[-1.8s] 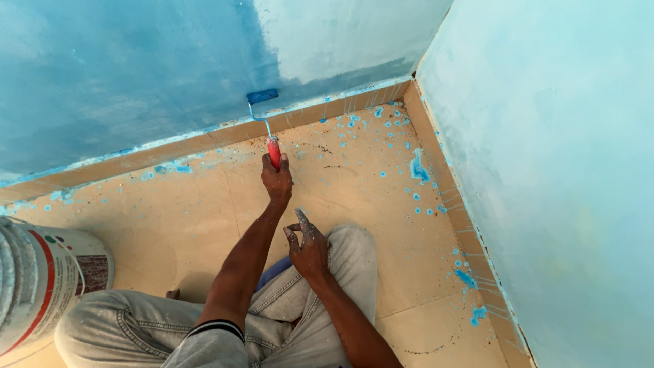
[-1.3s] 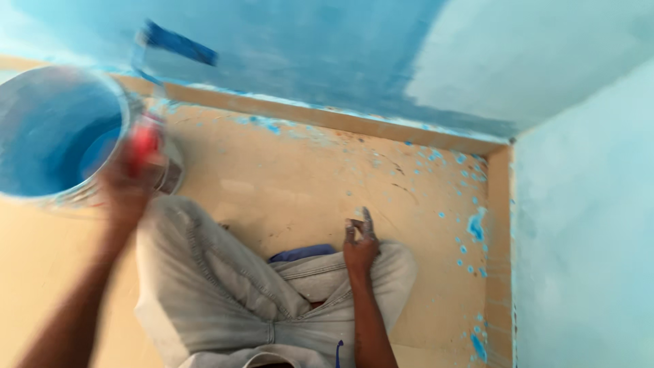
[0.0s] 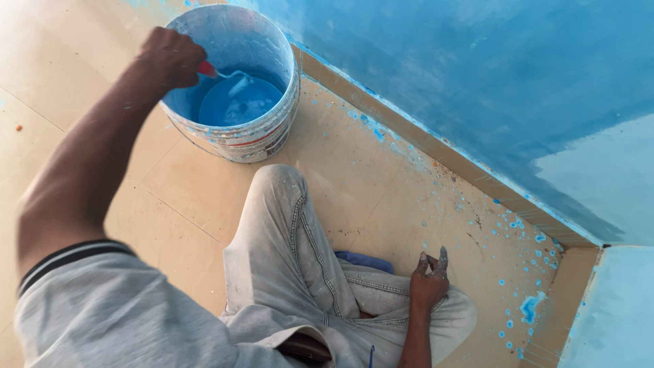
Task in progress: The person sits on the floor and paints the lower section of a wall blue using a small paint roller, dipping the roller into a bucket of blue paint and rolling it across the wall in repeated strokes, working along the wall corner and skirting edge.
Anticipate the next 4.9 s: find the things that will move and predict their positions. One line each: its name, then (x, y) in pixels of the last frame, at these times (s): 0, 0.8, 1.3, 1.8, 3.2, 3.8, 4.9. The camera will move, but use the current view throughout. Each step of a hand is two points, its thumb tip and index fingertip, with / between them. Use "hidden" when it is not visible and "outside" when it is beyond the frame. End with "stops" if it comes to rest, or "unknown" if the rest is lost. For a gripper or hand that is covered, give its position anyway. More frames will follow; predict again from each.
small paint roller with red handle: (221, 75) hidden hidden hidden outside outside (500, 204)
right hand: (423, 256)/(442, 248) (421, 264)/(441, 255) (417, 263)/(437, 255) (419, 245)/(430, 234) outside (644, 165)/(653, 150) (479, 218)/(484, 212)

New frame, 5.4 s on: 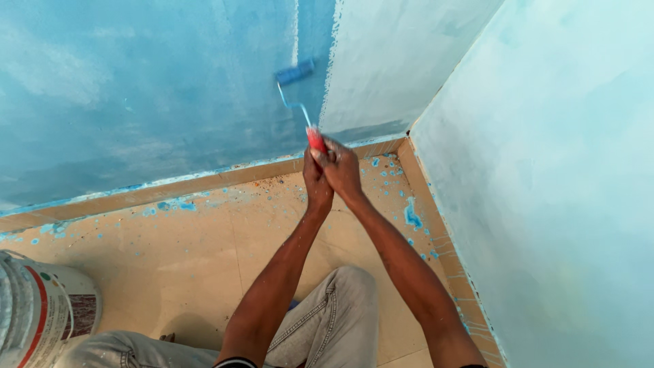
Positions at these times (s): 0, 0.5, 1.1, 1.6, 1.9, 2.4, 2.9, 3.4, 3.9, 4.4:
small paint roller with red handle: (308, 120) (310, 150) (300, 154) (297, 157) (304, 178) (274, 145) (299, 180) (257, 139) (259, 131) (272, 124)
left hand: (329, 155)/(324, 139) (327, 175)/(321, 159) (312, 177)/(316, 170) (312, 181)/(313, 173) (318, 196)/(317, 189) (293, 175)/(295, 169) (309, 199)/(312, 193) (266, 178)/(262, 160) (260, 170)/(256, 145) (274, 162)/(269, 141)
right hand: (313, 152)/(317, 136) (312, 174)/(314, 160) (303, 180)/(309, 165) (301, 184)/(304, 170) (306, 199)/(310, 189) (283, 176)/(289, 158) (301, 202)/(305, 195) (257, 173)/(260, 158) (252, 162)/(256, 149) (266, 156)/(268, 142)

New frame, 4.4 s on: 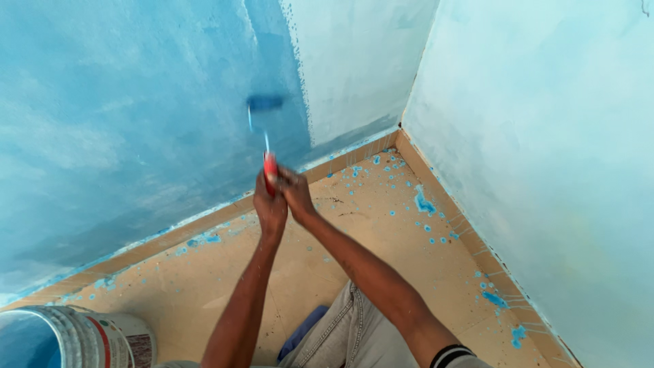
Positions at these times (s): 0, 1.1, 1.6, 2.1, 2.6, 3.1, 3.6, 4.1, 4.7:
small paint roller with red handle: (268, 145) (276, 163) (274, 81) (287, 149) (292, 148) (304, 132) (276, 181) (298, 157) (314, 149)
left hand: (277, 179)/(268, 161) (286, 193)/(278, 176) (301, 126)/(291, 107) (298, 177)/(288, 161) (301, 181)/(292, 163) (302, 167)/(298, 154) (280, 204)/(276, 193) (297, 184)/(293, 171) (309, 178)/(298, 162)
right hand: (268, 175)/(269, 162) (276, 186)/(275, 178) (286, 120)/(285, 106) (287, 173)/(285, 165) (292, 173)/(289, 166) (299, 160)/(294, 154) (274, 200)/(271, 194) (293, 178)/(288, 173) (307, 172)/(300, 167)

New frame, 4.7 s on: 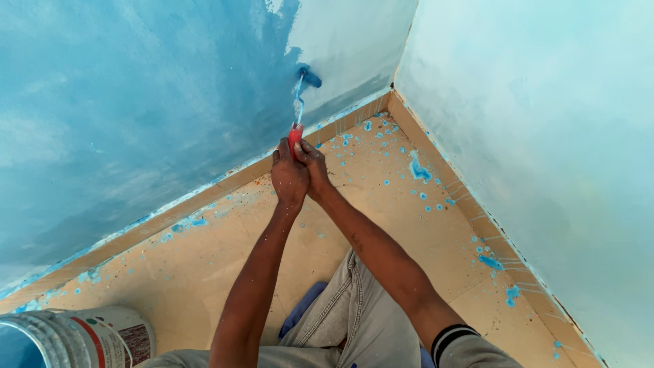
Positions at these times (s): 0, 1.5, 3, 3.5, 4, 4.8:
small paint roller with red handle: (299, 117) (296, 133) (296, 145) (289, 155) (267, 174) (303, 152)
left hand: (296, 149)/(283, 133) (294, 164)/(286, 148) (292, 172)/(283, 159) (285, 182)/(273, 163) (268, 203)/(256, 187) (304, 181)/(294, 166)
right hand: (293, 143)/(285, 138) (291, 157)/(284, 153) (291, 166)/(283, 162) (283, 172)/(275, 168) (264, 189)/(256, 186) (298, 167)/(293, 165)

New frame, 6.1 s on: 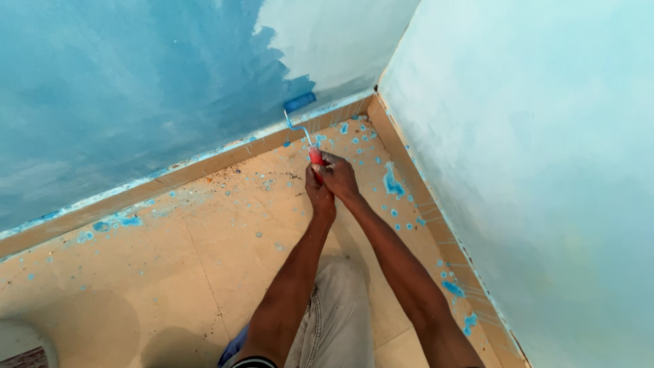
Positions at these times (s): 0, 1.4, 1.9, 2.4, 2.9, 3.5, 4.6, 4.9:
small paint roller with red handle: (310, 139) (305, 116) (299, 97) (296, 87) (294, 93) (276, 52) (228, 75) (228, 55)
left hand: (325, 160)/(322, 148) (326, 143)/(318, 129) (325, 135)/(315, 118) (319, 125)/(312, 110) (319, 122)/(307, 104) (310, 102)/(296, 83) (237, 125)/(227, 103) (258, 110)/(245, 86)
right hand: (311, 160)/(315, 144) (312, 146)/(314, 128) (312, 137)/(313, 117) (307, 128)/(308, 108) (302, 123)/(304, 102) (292, 104)/(294, 81) (226, 118)/(228, 102) (242, 104)/(244, 83)

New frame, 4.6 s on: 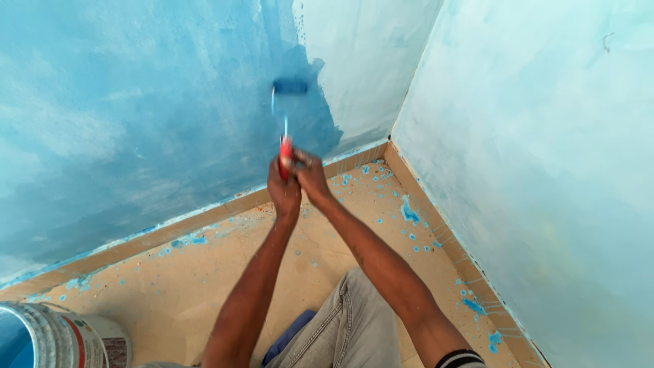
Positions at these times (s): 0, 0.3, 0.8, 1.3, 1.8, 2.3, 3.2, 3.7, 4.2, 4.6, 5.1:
small paint roller with red handle: (286, 130) (287, 117) (277, 83) (273, 91) (265, 68) (256, 19) outside outside outside outside outside
left hand: (291, 161)/(285, 147) (305, 151)/(298, 136) (300, 127)/(295, 115) (292, 126)/(284, 110) (288, 112)/(278, 93) (283, 87)/(275, 70) (277, 40)/(265, 18) outside outside (131, 71)/(133, 56) outside
right hand: (282, 159)/(282, 149) (293, 150)/(295, 137) (289, 127)/(290, 113) (276, 120)/(277, 106) (271, 105)/(271, 90) (265, 79)/(265, 67) (251, 30)/(252, 13) outside outside (117, 51)/(118, 36) outside

